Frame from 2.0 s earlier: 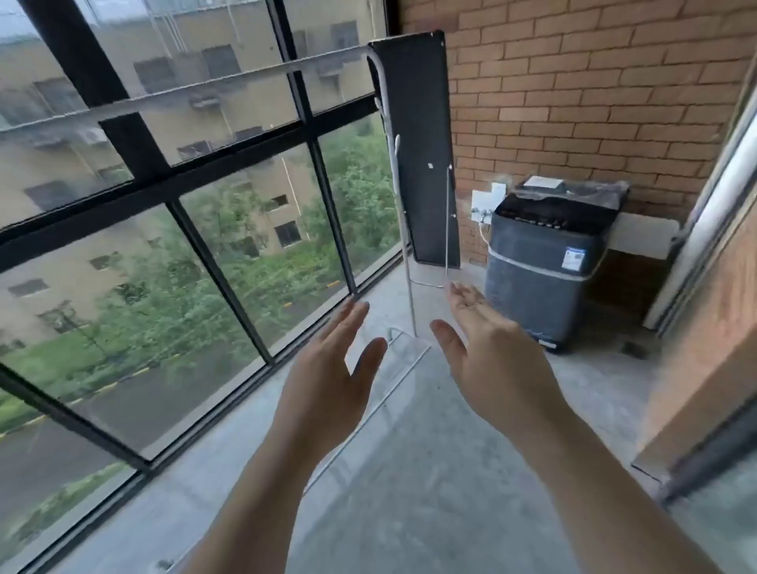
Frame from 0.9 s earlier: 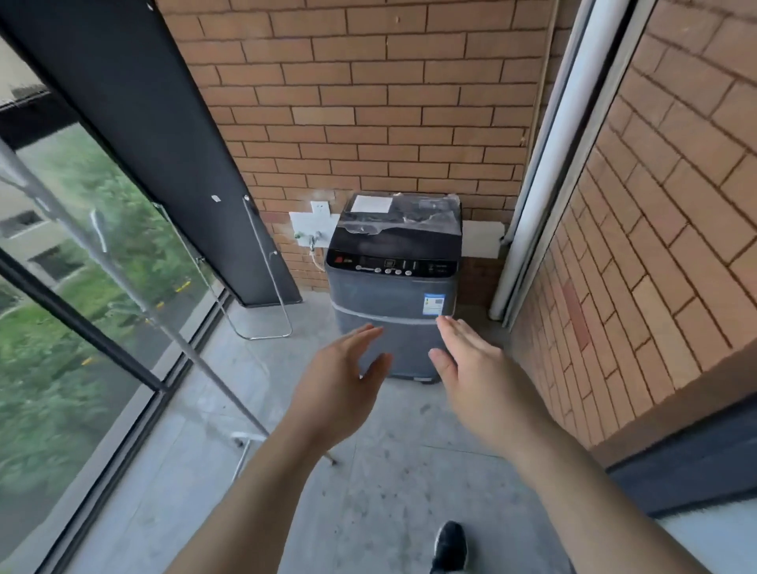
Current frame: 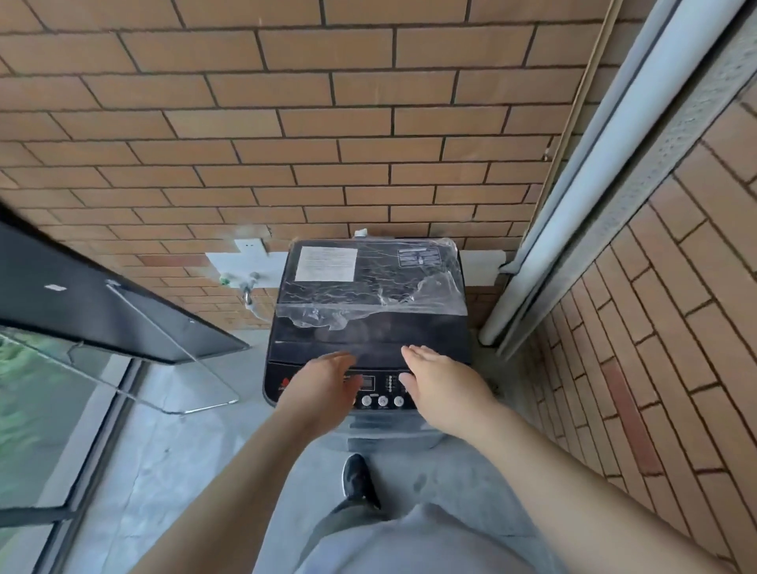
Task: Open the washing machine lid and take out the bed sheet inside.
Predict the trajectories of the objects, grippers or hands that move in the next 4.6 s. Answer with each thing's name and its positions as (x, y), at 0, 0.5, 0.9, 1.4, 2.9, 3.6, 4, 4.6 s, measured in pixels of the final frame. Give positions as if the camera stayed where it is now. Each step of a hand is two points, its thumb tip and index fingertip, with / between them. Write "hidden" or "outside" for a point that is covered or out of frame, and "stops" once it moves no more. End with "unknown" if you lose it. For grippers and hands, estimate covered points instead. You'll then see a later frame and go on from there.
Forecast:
dark translucent washing machine lid: (370, 298) (370, 298) (371, 297) (367, 280) (371, 179) stops
white floral bed sheet: hidden hidden hidden (366, 316) (366, 316) (368, 298) (368, 307) (369, 308)
left hand: (358, 373)/(357, 354) (336, 353)/(342, 326) (324, 364)/(330, 330) (343, 298)/(329, 298) (328, 148)/(327, 107) (324, 305)/(331, 305) (329, 326)/(325, 322) (363, 316)/(360, 320)
right hand: (404, 368)/(403, 338) (383, 346)/(388, 335) (391, 355)/(395, 333) (378, 302)/(397, 300) (409, 148)/(402, 102) (400, 244)/(387, 209) (410, 334)/(398, 320) (409, 352)/(404, 338)

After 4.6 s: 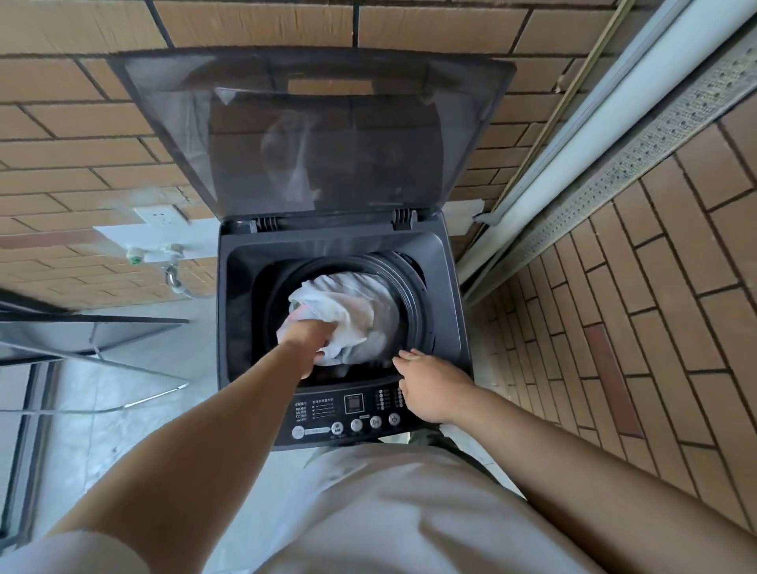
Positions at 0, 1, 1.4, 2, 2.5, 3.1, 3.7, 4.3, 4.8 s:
white floral bed sheet: (345, 316) (351, 298) (361, 286) (339, 299) (392, 276) (312, 276) (380, 240) (360, 322) (377, 314)
left hand: (337, 323)/(333, 326) (274, 187)/(291, 187) (277, 227)/(242, 213) (269, 176)/(272, 185) (347, 224)/(276, 106) (148, 139)/(153, 100) (149, 213)/(178, 168) (260, 202)/(233, 176) (221, 230)/(236, 226)
right hand: (407, 378)/(395, 352) (406, 259)/(404, 252) (429, 170)/(411, 161) (385, 281)/(416, 283) (336, 174)/(314, 151) (373, 260)/(387, 267) outside (327, 191)/(329, 208) (357, 204)/(351, 160)

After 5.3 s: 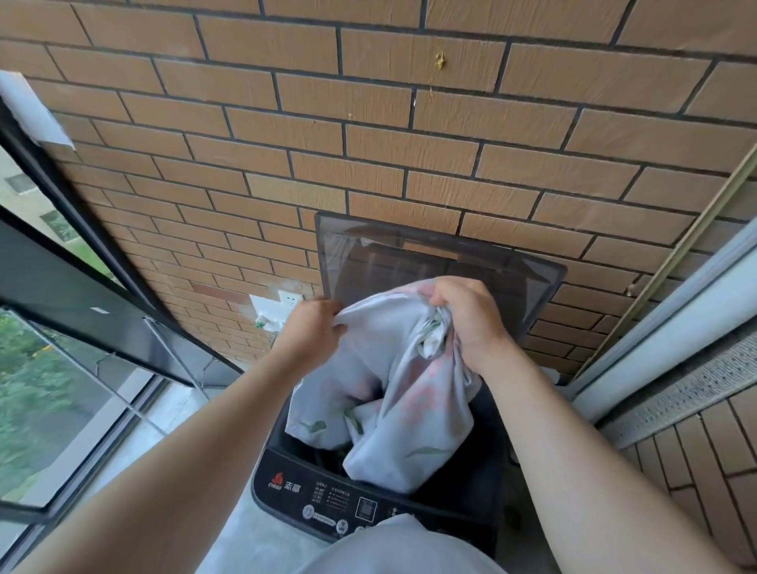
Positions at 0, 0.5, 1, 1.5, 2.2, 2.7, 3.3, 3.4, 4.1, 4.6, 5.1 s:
white floral bed sheet: (393, 379) (399, 394) (393, 375) (403, 385) (408, 369) (394, 402) (389, 382) (390, 382) (385, 392) (395, 368) (364, 369)
left hand: (344, 322)/(344, 320) (380, 293)/(362, 311) (337, 342)/(332, 339) (356, 298)/(360, 310) (355, 321)/(344, 320) (370, 308)/(355, 297) (338, 329)/(333, 335) (324, 337)/(325, 340) (350, 296)/(353, 282) (312, 307)/(315, 315) (326, 264)/(360, 254)
right hand: (431, 301)/(415, 302) (386, 358)/(396, 271) (403, 297)/(412, 302) (418, 324)/(410, 245) (465, 271)/(459, 280) (438, 343)/(408, 274) (408, 289)/(451, 309) (425, 291)/(441, 308) (401, 316)/(417, 322) (446, 297)/(437, 288) (398, 331)/(391, 268)

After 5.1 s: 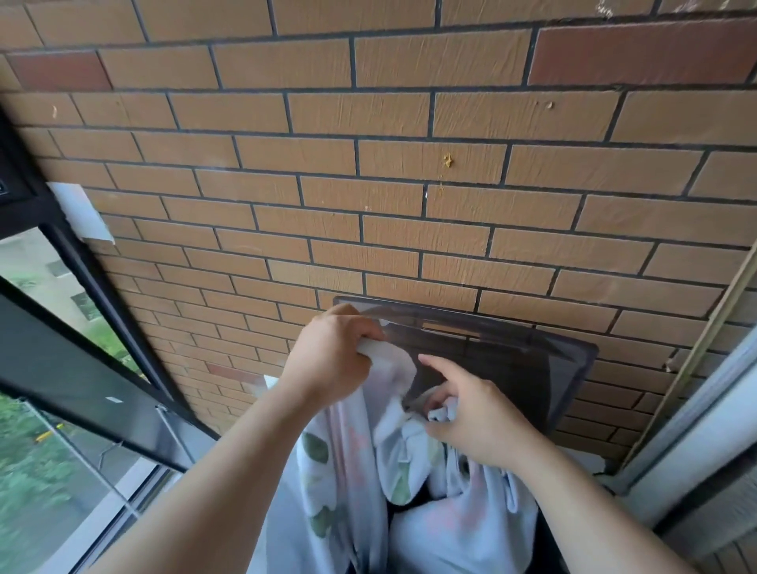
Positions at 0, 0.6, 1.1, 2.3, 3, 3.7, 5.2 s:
white floral bed sheet: (390, 473) (397, 452) (399, 491) (414, 494) (407, 508) (414, 501) (415, 523)
left hand: (348, 354)/(383, 343) (349, 389)/(343, 384) (368, 364)/(390, 347) (340, 387)/(334, 400) (370, 393)/(364, 410) (357, 371)/(343, 395) (383, 414)/(378, 404)
right hand: (425, 426)/(414, 355) (441, 357)/(480, 387) (423, 389)/(389, 364) (411, 419)/(427, 409) (399, 427)/(433, 451) (440, 426)/(404, 385) (415, 412)/(425, 444)

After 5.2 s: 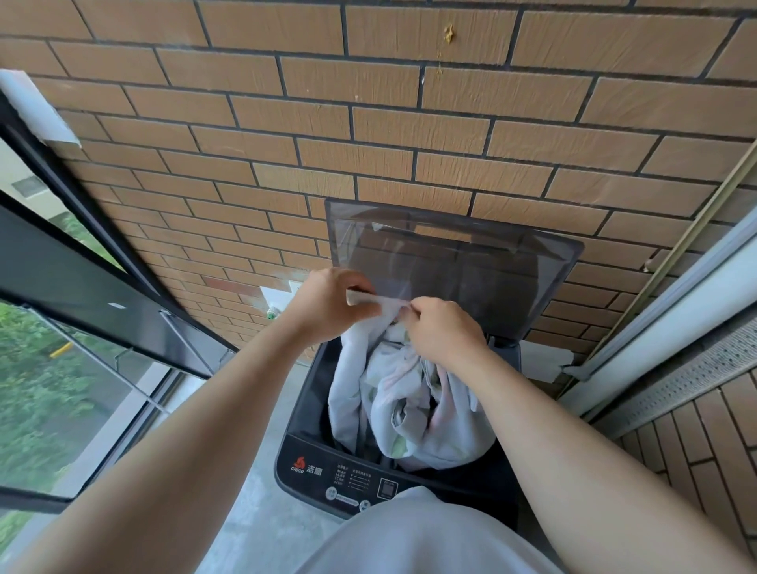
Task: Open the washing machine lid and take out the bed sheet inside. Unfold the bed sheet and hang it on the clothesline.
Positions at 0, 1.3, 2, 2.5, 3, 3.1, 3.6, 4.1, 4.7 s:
white floral bed sheet: (405, 391) (416, 368) (410, 329) (422, 355) (412, 343) (406, 342) (391, 353) (325, 304) (271, 274)
left hand: (377, 305)/(372, 296) (375, 319)/(373, 317) (338, 271)/(341, 256) (421, 331)/(425, 316) (409, 293)/(419, 277) (411, 293)/(417, 275) (422, 314)/(421, 295) (324, 229)/(332, 210) (199, 235)/(210, 231)
right hand: (406, 303)/(415, 330) (443, 267)/(440, 287) (452, 267)/(460, 286) (480, 221)/(465, 241) (473, 203)/(463, 250) (473, 199)/(459, 245) (481, 180)/(430, 210) (332, 305)/(329, 282) (256, 254)/(275, 270)

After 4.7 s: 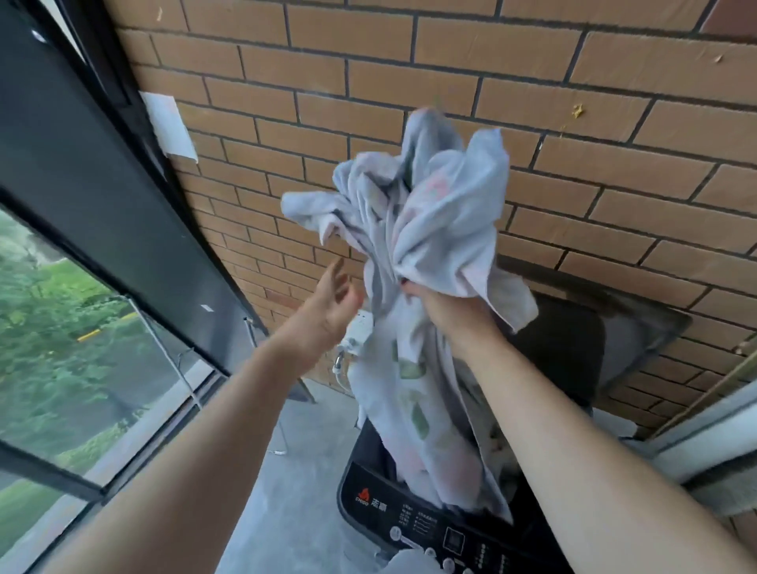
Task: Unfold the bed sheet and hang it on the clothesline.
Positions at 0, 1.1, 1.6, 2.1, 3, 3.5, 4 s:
white floral bed sheet: (414, 308) (311, 441) (373, 476) (329, 455) (372, 456) (403, 433) (343, 453)
left hand: (371, 266)/(348, 259) (107, 312)/(175, 301) (269, 356)/(321, 344) (212, 328)/(282, 323) (283, 317)/(311, 317) (275, 297)/(329, 287) (317, 284)/(286, 268)
right hand: (400, 287)/(422, 305) (362, 499)/(341, 478) (335, 440)/(303, 385) (336, 438)/(332, 403) (382, 456)/(345, 364) (410, 381)/(349, 304) (291, 437)/(284, 374)

